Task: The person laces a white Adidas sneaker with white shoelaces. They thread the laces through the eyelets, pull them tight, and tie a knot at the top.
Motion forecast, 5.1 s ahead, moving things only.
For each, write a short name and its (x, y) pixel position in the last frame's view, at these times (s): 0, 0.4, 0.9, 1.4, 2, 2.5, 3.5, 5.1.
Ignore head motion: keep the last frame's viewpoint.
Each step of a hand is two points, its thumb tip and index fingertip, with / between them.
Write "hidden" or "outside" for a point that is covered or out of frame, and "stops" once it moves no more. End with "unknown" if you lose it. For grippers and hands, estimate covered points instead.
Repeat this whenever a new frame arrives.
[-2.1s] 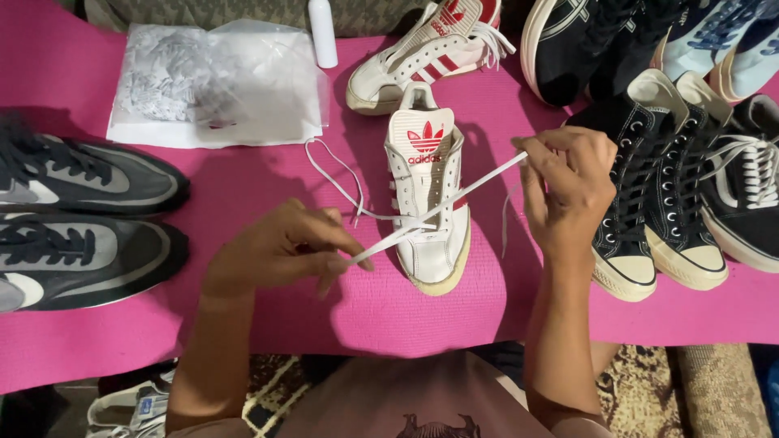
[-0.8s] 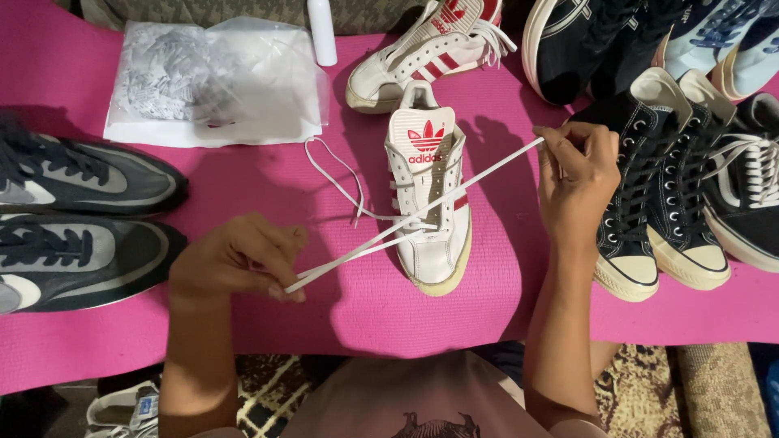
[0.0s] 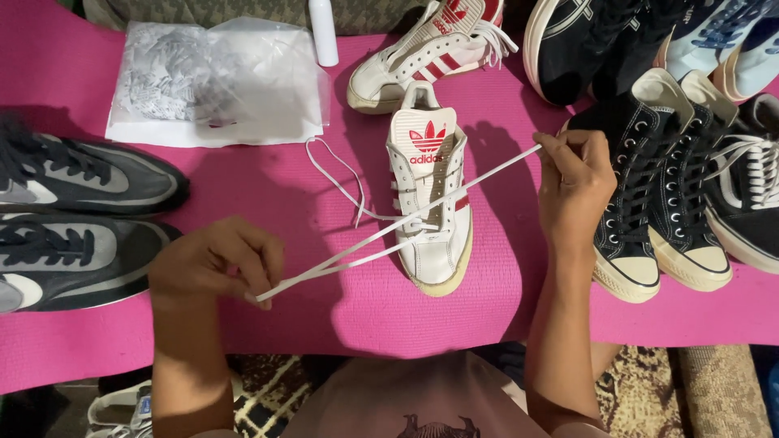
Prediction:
white shoelace: (402, 224) (400, 233) (407, 238) (445, 239) (442, 240) (443, 234) (388, 214) hidden
left hand: (264, 302)/(267, 307) (271, 257)/(266, 278) (365, 227)/(377, 221) (430, 215)/(423, 221) (435, 221)/(438, 220) (432, 218)/(429, 220) (239, 152)/(231, 147) unknown
right hand: (548, 143)/(536, 138) (490, 198)/(491, 190) (457, 218)/(462, 208) (452, 223)/(458, 219) (447, 225)/(451, 227) (450, 232)/(447, 224) (448, 233)/(444, 225) (440, 231)/(434, 219)

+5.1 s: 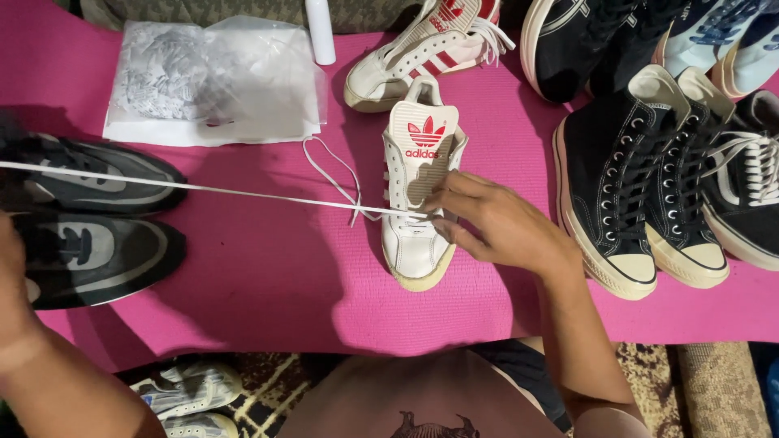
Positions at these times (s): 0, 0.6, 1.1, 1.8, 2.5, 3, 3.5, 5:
white Adidas sneaker with red stripes: (420, 190) (431, 191) (431, 191) (430, 196) (431, 200) (433, 194) (432, 195) (436, 189)
white shoelace: hidden hidden (383, 217) (389, 212) (400, 194) (417, 140) (411, 138) (355, 260)
right hand: (438, 227)/(432, 215) (458, 223)/(445, 222) (449, 227)/(447, 217) (440, 242)/(440, 232) (411, 213)/(407, 205) (450, 106)/(444, 116) (449, 93)/(442, 102) (460, 155)/(452, 149)

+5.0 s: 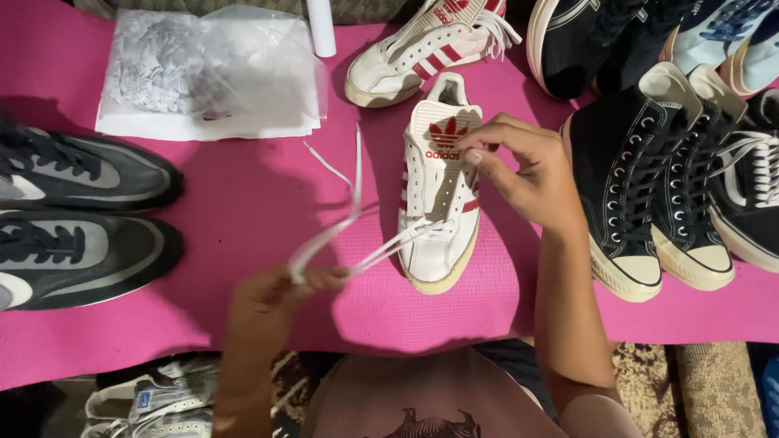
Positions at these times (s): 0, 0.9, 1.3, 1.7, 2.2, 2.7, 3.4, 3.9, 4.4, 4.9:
white shoelace: (355, 262) (325, 213) (325, 213) (399, 233) (344, 235) (341, 243) (329, 256) (385, 244) (386, 246) (403, 240)
left hand: (322, 286)/(330, 285) (418, 236)/(413, 177) (429, 231)/(420, 178) (394, 236)/(390, 248) (271, 239)/(260, 242) (434, 235)/(415, 230) (439, 238)/(416, 246) (378, 250)/(369, 272) (371, 251)/(370, 283) (399, 243)/(398, 222)
right hand: (465, 154)/(457, 147) (487, 179)/(486, 146) (477, 175)/(473, 140) (479, 179)/(476, 145) (476, 182)/(477, 147) (479, 179)/(475, 145) (479, 180)/(475, 145) (476, 181)/(474, 147) (426, 237)/(427, 223) (433, 225)/(436, 225)

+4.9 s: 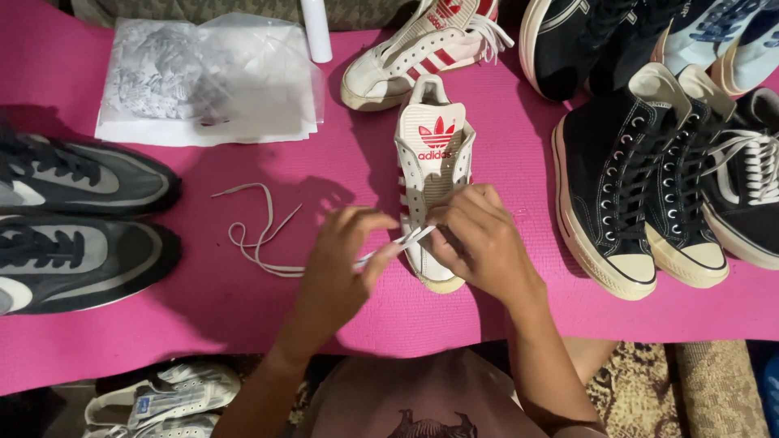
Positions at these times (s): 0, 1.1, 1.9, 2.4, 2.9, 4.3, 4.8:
white shoelace: (399, 243) (385, 236) (401, 235) (418, 230) (422, 227) (408, 235) (403, 239)
left hand: (396, 247)/(395, 227) (357, 224)/(349, 248) (388, 225)/(379, 244) (369, 220)/(361, 239) (367, 228)/(379, 220) (395, 215)/(395, 199) (391, 212)/(389, 197)
right hand: (429, 229)/(433, 229) (412, 241)/(402, 214) (472, 219)/(464, 188) (507, 243)/(502, 232) (538, 246)/(534, 234) (448, 237)/(465, 182) (439, 241)/(464, 184)

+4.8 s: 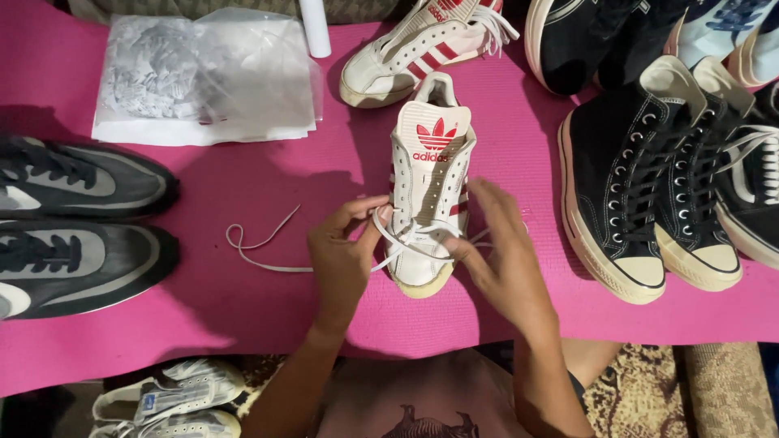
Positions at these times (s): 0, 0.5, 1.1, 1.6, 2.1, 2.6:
white shoelace: (402, 242) (402, 245) (398, 242) (399, 243) (407, 239) (440, 222)
left hand: (391, 212)/(388, 198) (388, 218)/(392, 214) (403, 212)/(394, 214) (403, 213)/(397, 210) (405, 226)/(415, 194) (408, 224)/(417, 212)
right hand: (440, 243)/(466, 183) (425, 210)/(427, 194) (420, 221)/(412, 215) (420, 219)/(413, 216) (425, 217)/(426, 205) (534, 195)/(531, 197)

